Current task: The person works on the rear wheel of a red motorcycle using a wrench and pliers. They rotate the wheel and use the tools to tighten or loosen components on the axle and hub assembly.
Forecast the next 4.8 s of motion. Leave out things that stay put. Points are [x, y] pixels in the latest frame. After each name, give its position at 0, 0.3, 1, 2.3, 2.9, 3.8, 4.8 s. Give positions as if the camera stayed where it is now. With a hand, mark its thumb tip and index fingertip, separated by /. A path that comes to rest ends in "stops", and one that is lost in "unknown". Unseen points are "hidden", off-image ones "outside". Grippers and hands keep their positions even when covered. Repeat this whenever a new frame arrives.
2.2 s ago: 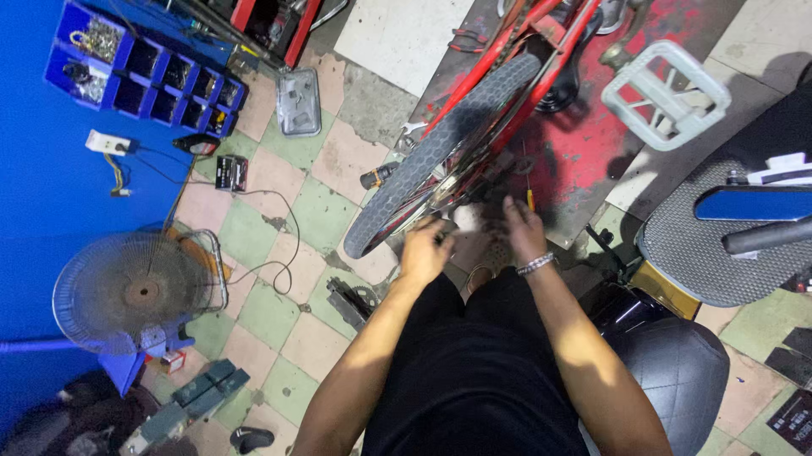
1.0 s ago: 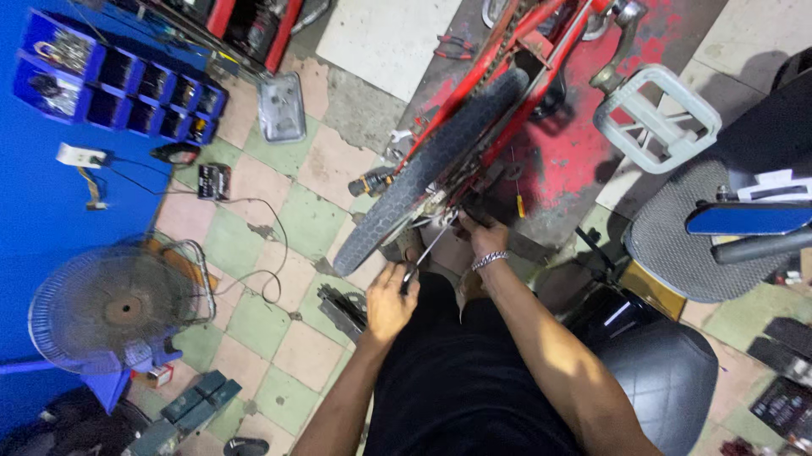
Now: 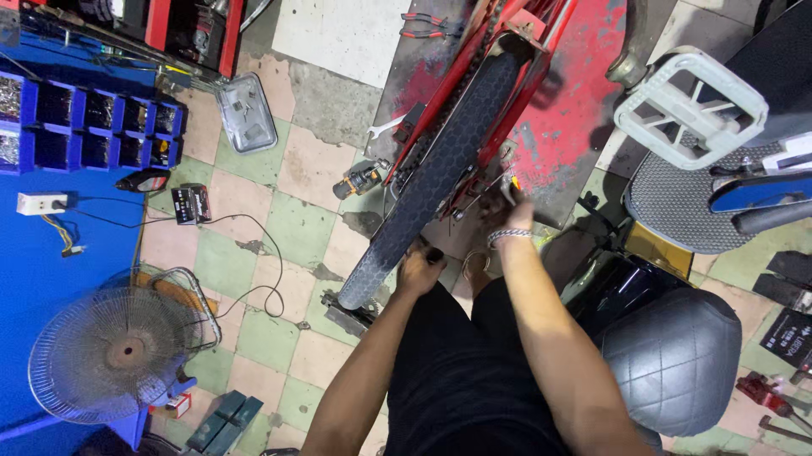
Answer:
silver combination wrench: [483, 195] [495, 199] [472, 209] [481, 206] [455, 256] [501, 201] [485, 191]
left hand: [445, 261]/[438, 251] [450, 250]/[450, 244] [416, 272]/[409, 270] [413, 323]/[408, 307] [418, 324]/[411, 308] [465, 263]/[472, 272] [440, 277]/[434, 265]
right hand: [516, 185]/[496, 184] [527, 194]/[503, 195] [493, 192]/[470, 195] [502, 193]/[483, 202] [486, 246]/[462, 255] [495, 219]/[495, 211] [514, 178]/[495, 179]

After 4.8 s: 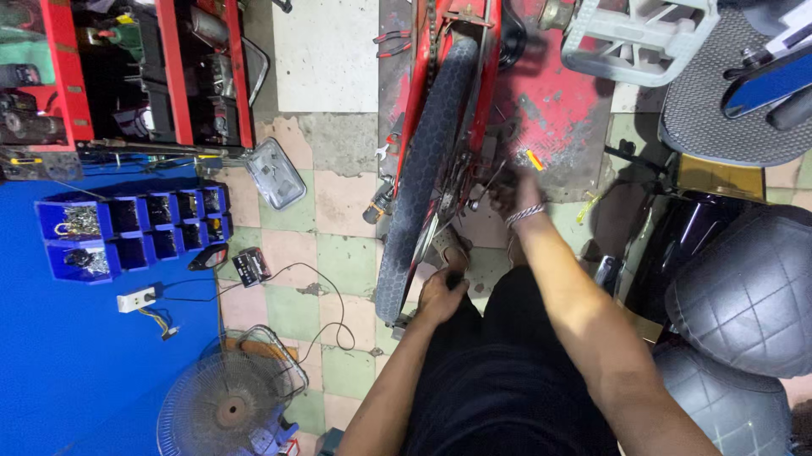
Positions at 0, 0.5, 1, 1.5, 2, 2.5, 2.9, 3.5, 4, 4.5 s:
silver combination wrench: [490, 182] [472, 222] [462, 233] [487, 175] [458, 237] [469, 228] [454, 269] [456, 284] stops
left hand: [467, 281]/[459, 271] [457, 258]/[461, 258] [447, 260]/[452, 259] [453, 259]/[460, 260] [449, 229]/[455, 231] [471, 246]/[450, 223] [449, 287]/[442, 291] [451, 295]/[445, 293] stops
right hand: [515, 161]/[496, 168] [501, 224]/[489, 220] [460, 224]/[467, 217] [544, 145]/[516, 140] [465, 239]/[464, 225] [470, 226]/[471, 215] [476, 203]/[473, 214] [462, 221]/[468, 212] [462, 209]/[462, 219] [466, 194]/[458, 207]

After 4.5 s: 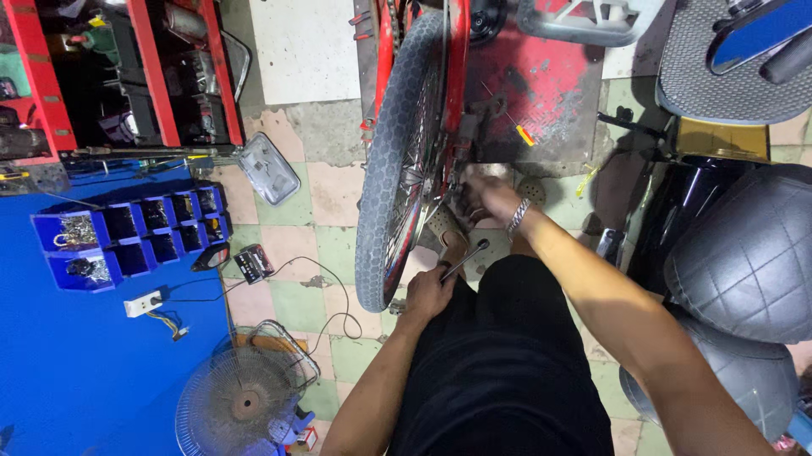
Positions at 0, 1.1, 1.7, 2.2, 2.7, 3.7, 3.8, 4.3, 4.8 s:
silver combination wrench: [462, 261] [462, 261] [463, 261] [469, 260] [472, 255] [607, 259] [600, 255] [527, 236] [503, 242]
metal bicycle kickstand: [486, 117] [486, 117] [486, 117] [486, 117] [486, 117] [452, 165] [455, 179] [508, 261] [455, 302]
left hand: [454, 274]/[447, 271] [454, 273]/[446, 271] [455, 274]/[447, 270] [460, 272]/[452, 267] [463, 269]/[457, 263] [444, 174]/[447, 182] [451, 175]/[452, 187] [479, 289]/[463, 281] [464, 317]/[450, 313]
right hand: [466, 170]/[458, 185] [461, 193]/[466, 183] [462, 179]/[462, 172] [462, 191]/[460, 178] [476, 187]/[472, 178] [580, 245]/[591, 266] [575, 231]/[578, 255] [489, 202]/[502, 221] [467, 208]/[465, 217]

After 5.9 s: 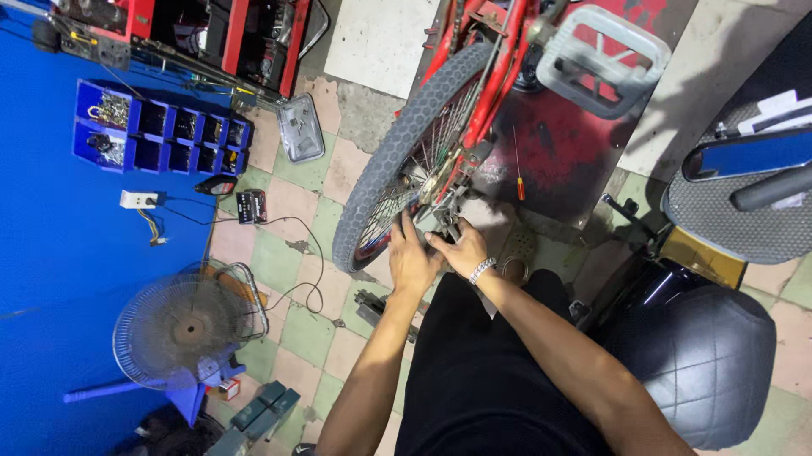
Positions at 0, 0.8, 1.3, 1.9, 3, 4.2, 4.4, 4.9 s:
silver combination wrench: [467, 260] [451, 231] [446, 231] [443, 225] [449, 232] [497, 253] [492, 242] [471, 210]
metal bicycle kickstand: [435, 228] [443, 224] [436, 237] [429, 237] [427, 238] [428, 228] [420, 228] [402, 228]
left hand: [440, 249]/[404, 209] [437, 247]/[421, 201] [372, 167]/[379, 152] [387, 173]/[397, 162] [434, 256]/[419, 244] [423, 254]/[418, 253] [417, 255]/[412, 253] [403, 256]/[397, 252]
right hand: [428, 237]/[454, 220] [435, 234]/[444, 219] [433, 235]/[446, 227] [424, 232]/[441, 239] [434, 231]/[438, 236] [488, 225]/[475, 237] [475, 224]/[476, 239] [446, 205]/[459, 196]

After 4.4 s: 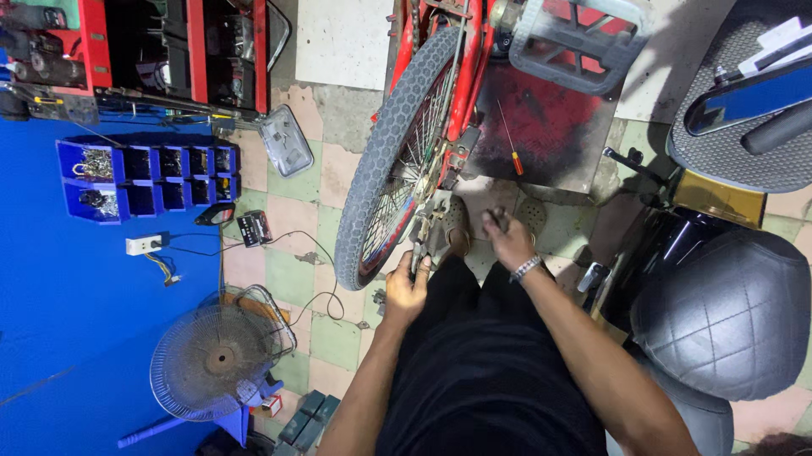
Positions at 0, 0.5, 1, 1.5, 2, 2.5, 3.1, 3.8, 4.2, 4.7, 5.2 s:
silver combination wrench: [502, 231] [475, 202] [467, 192] [475, 205] [485, 215] [488, 215] [489, 219] [486, 210] [477, 203] [488, 208] [475, 195]
metal bicycle kickstand: [426, 234] [411, 237] [407, 238] [415, 237] [430, 239] [441, 233] stops
left hand: [428, 259]/[423, 257] [414, 261]/[407, 258] [410, 260]/[402, 256] [415, 262]/[407, 254] [430, 268]/[419, 256] [440, 251]/[429, 248] [444, 244]/[436, 240] [441, 244]/[430, 234] stops
right hand: [481, 215]/[485, 230] [449, 201]/[461, 190] [440, 199]/[453, 184] [460, 202]/[462, 181] [460, 213]/[459, 198] [458, 211]/[466, 188] [453, 211]/[457, 203] [459, 209]/[460, 200] [456, 198]/[461, 190] [471, 213]/[471, 207] [462, 204]/[467, 193]

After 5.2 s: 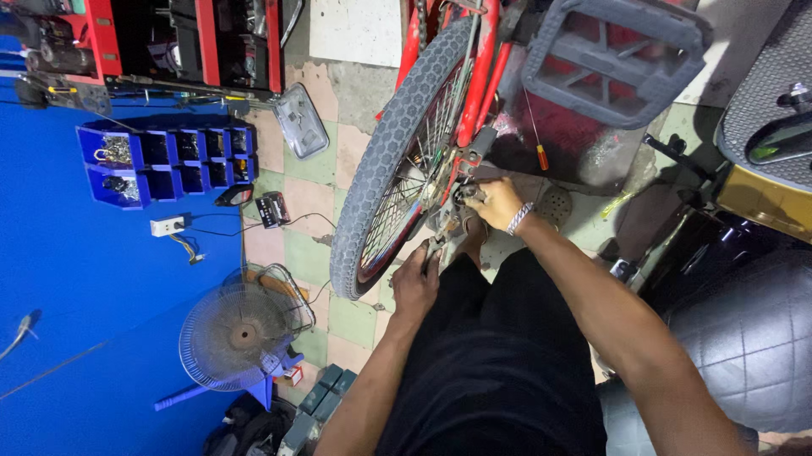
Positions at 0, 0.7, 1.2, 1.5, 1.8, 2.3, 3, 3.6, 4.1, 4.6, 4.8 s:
silver combination wrench: [480, 195] [509, 245] [508, 216] [500, 223] [497, 219] [490, 220] [488, 220] [488, 224] [491, 216] stops
metal bicycle kickstand: [440, 233] [443, 231] [444, 227] [443, 226] [444, 226] [446, 226] [450, 222] [445, 217] [447, 217] [462, 229] [454, 229]
left hand: [438, 254]/[428, 242] [439, 252]/[428, 240] [441, 248]/[430, 235] [443, 248]/[433, 235] [445, 248]/[434, 235] [445, 247]/[431, 237] [446, 247]/[436, 234] [449, 236]/[437, 226] [450, 241]/[436, 223] [456, 240]/[447, 224] [451, 242]/[435, 220]
right hand: [465, 204]/[471, 193] [495, 227]/[484, 220] [474, 207]/[478, 211] [478, 196]/[478, 200] [472, 193]/[475, 191] [475, 180]/[471, 201] [473, 188]/[471, 188] [479, 184]/[473, 189] [490, 183]/[484, 193] [484, 187]/[484, 190] [486, 188]/[485, 183]

